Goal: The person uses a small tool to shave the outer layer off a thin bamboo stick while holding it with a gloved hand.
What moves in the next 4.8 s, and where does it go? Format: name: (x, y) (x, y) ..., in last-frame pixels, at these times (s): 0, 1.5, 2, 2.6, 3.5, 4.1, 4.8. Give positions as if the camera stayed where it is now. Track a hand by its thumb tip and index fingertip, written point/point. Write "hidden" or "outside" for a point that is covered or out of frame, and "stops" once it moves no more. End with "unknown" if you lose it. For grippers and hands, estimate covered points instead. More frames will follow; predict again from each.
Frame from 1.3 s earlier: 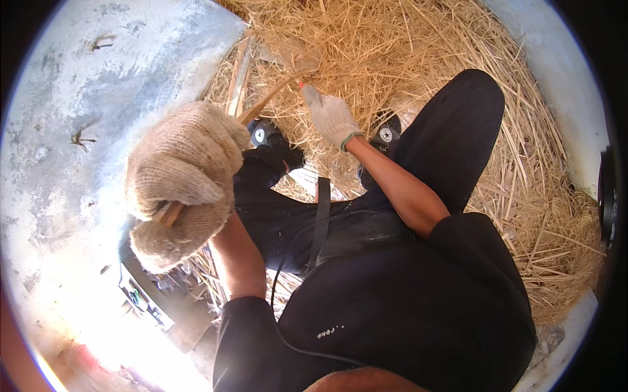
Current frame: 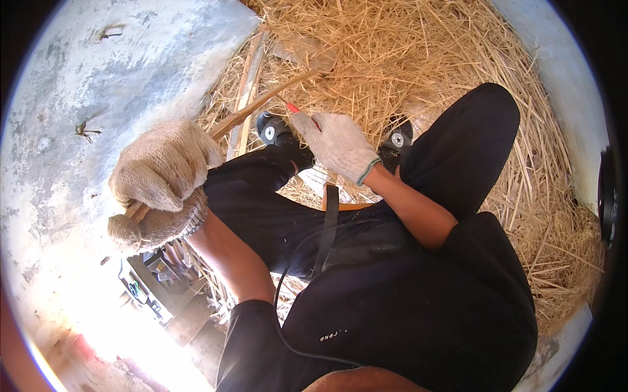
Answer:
thin bamboo stick: (245, 112) (263, 121) (266, 122) (265, 105) (266, 118) (267, 110) (288, 119)
small red-handled knife: (292, 108) (293, 112) (311, 80) (312, 76) (289, 94) (309, 74) (331, 90)
left hand: (112, 237)/(169, 208) (155, 261)/(208, 216) (132, 238)/(197, 202) (105, 221)/(165, 196) (119, 235)/(182, 204) (113, 226)/(171, 202) (141, 247)/(207, 213)
right hand: (295, 115)/(317, 138) (302, 116)/(317, 149) (315, 90)/(329, 123) (314, 91)/(322, 94) (296, 105)/(309, 107) (312, 90)/(323, 97) (330, 96)/(342, 108)

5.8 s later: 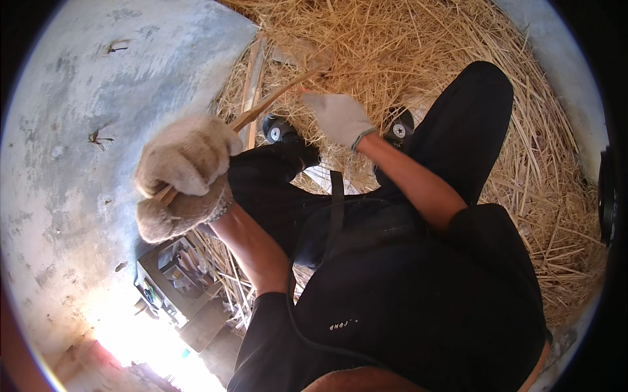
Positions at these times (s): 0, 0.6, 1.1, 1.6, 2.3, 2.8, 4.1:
thin bamboo stick: (250, 114) (238, 106) (238, 109) (233, 112) (236, 106) (232, 108) (235, 119)
small red-handled knife: (303, 91) (289, 101) (297, 96) (286, 97) (306, 90) (311, 86) (277, 97)
left hand: (152, 211)/(200, 192) (123, 201)/(180, 176) (128, 191)/(182, 175) (125, 186)/(176, 170) (124, 171)/(174, 164) (117, 176)/(179, 167) (137, 202)/(188, 185)
right hand: (309, 100)/(321, 107) (292, 114)/(302, 116) (298, 110)/(308, 110) (294, 104)/(309, 112) (304, 99)/(319, 106) (308, 91)/(321, 101) (288, 103)/(300, 112)

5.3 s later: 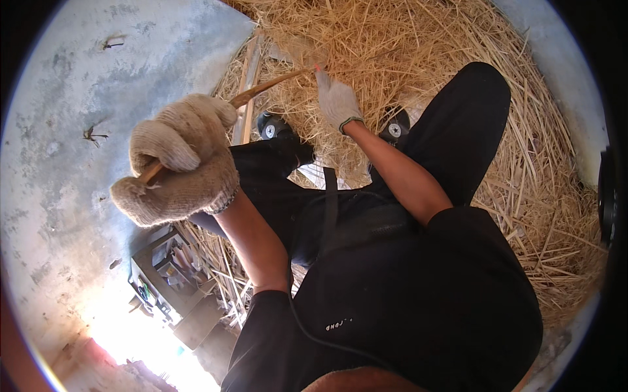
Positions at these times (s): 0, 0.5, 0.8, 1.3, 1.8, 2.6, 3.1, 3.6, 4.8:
thin bamboo stick: (247, 95) (247, 97) (247, 95) (225, 108) (228, 111) (232, 113) (234, 107) (244, 104) (254, 90)
small red-handled knife: (319, 68) (297, 75) (323, 96) (267, 110) (277, 105) (272, 107) (268, 107) (288, 92) (315, 84)
left hand: (106, 198)/(179, 167) (107, 206)/(180, 163) (100, 190)/(175, 161) (116, 182)/(155, 158) (114, 218)/(160, 155) (123, 203)/(162, 139) (114, 175)/(144, 132) (110, 163)/(151, 126) (144, 96)/(178, 85)
right hand: (320, 76)/(329, 88) (302, 85)/(309, 88) (324, 102)/(332, 100) (279, 122)/(296, 122) (284, 111)/(292, 123) (280, 118)/(289, 124) (283, 107)/(291, 112) (294, 98)/(298, 105) (316, 85)/(329, 105)

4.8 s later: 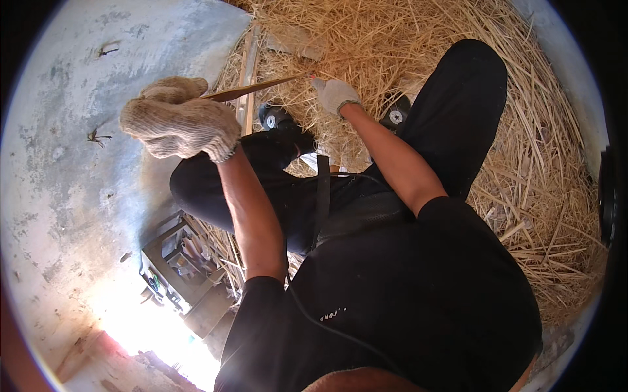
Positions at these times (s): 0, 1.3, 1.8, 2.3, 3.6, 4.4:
thin bamboo stick: (235, 93) (209, 96) (184, 120) (175, 111) (174, 131) (173, 134)
small red-handled knife: (313, 76) (310, 66) (294, 68) (268, 69) (306, 65) (296, 61)
left hand: (134, 111)/(166, 95) (97, 196)/(139, 135) (100, 173)/(139, 142) (108, 129)/(124, 125) (127, 151)/(151, 147) (130, 146)/(156, 143)
right hand: (313, 77)/(328, 96) (308, 69)/(323, 84) (295, 75)/(312, 80) (272, 83)/(284, 89) (305, 70)/(324, 82) (299, 78)/(317, 95)

